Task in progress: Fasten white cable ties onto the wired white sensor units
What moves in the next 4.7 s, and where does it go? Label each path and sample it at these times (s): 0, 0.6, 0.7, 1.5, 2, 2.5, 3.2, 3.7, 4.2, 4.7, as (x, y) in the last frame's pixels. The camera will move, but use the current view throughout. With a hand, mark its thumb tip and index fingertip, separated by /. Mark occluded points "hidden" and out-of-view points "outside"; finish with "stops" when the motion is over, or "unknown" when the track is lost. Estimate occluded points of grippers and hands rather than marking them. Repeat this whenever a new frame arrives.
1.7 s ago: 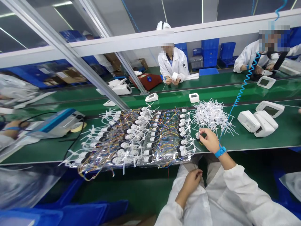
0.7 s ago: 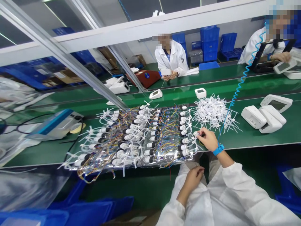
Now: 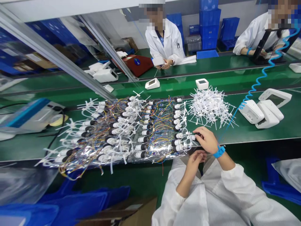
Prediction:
white and black wired sensor unit: (195, 137) (217, 149) (215, 156) (202, 156) (200, 161) (198, 160) (209, 148) (209, 133) (212, 136) (216, 133)
white cross-shaped cable tie: hidden hidden hidden hidden hidden hidden (211, 129) (215, 123) (217, 126) (226, 125)
left hand: (203, 153)/(205, 153) (215, 168)/(213, 151) (216, 161)/(215, 147) (207, 155)/(208, 154) (206, 160)/(206, 161) (204, 160)/(205, 159) (214, 149)/(213, 146) (211, 133)/(210, 129) (213, 137)/(215, 136) (220, 134)/(220, 135)
right hand: (197, 136)/(193, 134) (215, 153)/(212, 145) (216, 160)/(212, 151) (210, 158)/(208, 153) (202, 134)/(203, 126) (194, 122)/(193, 119) (209, 135)/(208, 135) (215, 128)/(210, 127) (214, 130)/(216, 126) (219, 127)/(221, 127)

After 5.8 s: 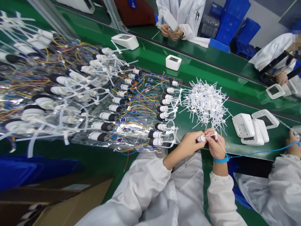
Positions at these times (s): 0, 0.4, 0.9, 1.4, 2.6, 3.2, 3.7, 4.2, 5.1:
white cross-shaped cable tie: (215, 134) (216, 135) (216, 135) (215, 138) (215, 140) (218, 145) (217, 145) (215, 146) (218, 143)
left hand: (204, 142)/(201, 143) (203, 142)/(199, 143) (204, 143)/(199, 143) (203, 145)/(199, 144) (204, 145)/(199, 145) (206, 145)/(203, 147) (207, 146)/(203, 147) (210, 147)/(206, 146) (208, 144)/(206, 145)
right hand: (206, 137)/(206, 138) (206, 137)/(205, 137) (206, 137)/(205, 138) (205, 138)/(204, 139) (207, 140)/(204, 141) (209, 144)/(207, 142) (210, 144)/(207, 143) (209, 145)/(204, 143) (212, 143)/(210, 138)

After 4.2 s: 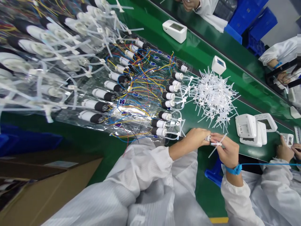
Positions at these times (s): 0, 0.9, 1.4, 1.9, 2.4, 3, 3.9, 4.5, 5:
white cross-shaped cable tie: (220, 144) (221, 141) (220, 137) (220, 132) stops
left hand: (212, 144)/(208, 141) (211, 140)/(208, 140) (210, 136)/(214, 134) (209, 137)/(208, 137) (209, 139)/(206, 140) stops
right hand: (213, 142)/(209, 140) (215, 140)/(213, 135) (220, 143)/(215, 138) (217, 136)/(213, 136) (220, 135)/(217, 136) (218, 136)/(217, 137) (212, 138)/(211, 137) stops

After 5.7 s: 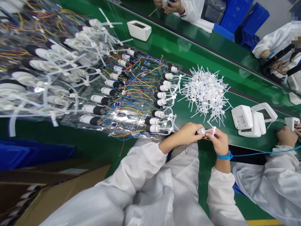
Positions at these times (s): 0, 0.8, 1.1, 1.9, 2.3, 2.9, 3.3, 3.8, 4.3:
white cross-shaped cable tie: (214, 129) (215, 128) (215, 127) (213, 134) (210, 130) (209, 127) (207, 131) (204, 120) (205, 126)
left hand: (203, 135)/(199, 136) (204, 133)/(203, 134) (205, 133)/(205, 133) (203, 133)/(204, 134) (205, 132)/(205, 132) (205, 134)/(204, 135) (203, 135)/(204, 136) (207, 133)/(203, 131) (204, 133)/(203, 134)

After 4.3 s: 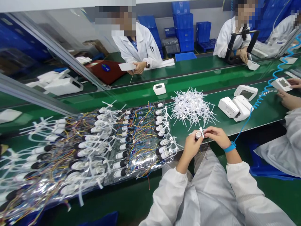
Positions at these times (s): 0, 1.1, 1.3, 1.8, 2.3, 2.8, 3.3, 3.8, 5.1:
white and black wired sensor unit: (198, 135) (195, 142) (193, 144) (189, 148) (191, 146) (197, 138) (185, 135) (161, 138) (174, 149)
white cross-shaped cable tie: (201, 130) (184, 131) (182, 132) (174, 139) (185, 136) (202, 127) (198, 126) (160, 125) (180, 134)
left hand: (203, 135)/(203, 137) (198, 138)/(198, 138) (196, 140)/(196, 141) (189, 142)/(193, 142) (186, 144)/(190, 136) (203, 152)/(190, 133) (182, 141)/(187, 130) (166, 141)/(171, 135) (176, 162)/(180, 135)
right hand: (205, 135)/(204, 133) (208, 130)/(205, 132) (210, 129)/(207, 131) (193, 152)/(190, 144) (190, 152)/(188, 140) (191, 140)/(190, 137) (181, 132)/(179, 128) (172, 138)/(167, 134) (171, 147)/(173, 148)

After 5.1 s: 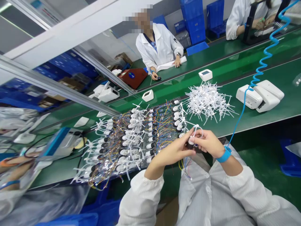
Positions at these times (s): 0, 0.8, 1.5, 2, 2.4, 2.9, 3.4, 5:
white and black wired sensor unit: (191, 141) (187, 136) (155, 106) (174, 102) stops
white cross-shaped cable tie: (196, 127) (199, 126) (163, 99) (181, 98) (180, 99) (180, 99) (180, 99) (184, 101)
left hand: (194, 152)/(196, 128) (189, 138)/(192, 130) (160, 109)/(160, 104) (175, 104)/(178, 102) (174, 106)/(177, 102) (176, 105)/(178, 104) (177, 105)/(177, 106) (169, 102)/(172, 102)
right hand: (189, 139)/(190, 140) (188, 136)/(188, 127) (216, 120)/(214, 117) (218, 121)/(215, 121) (217, 122)/(213, 122) stops

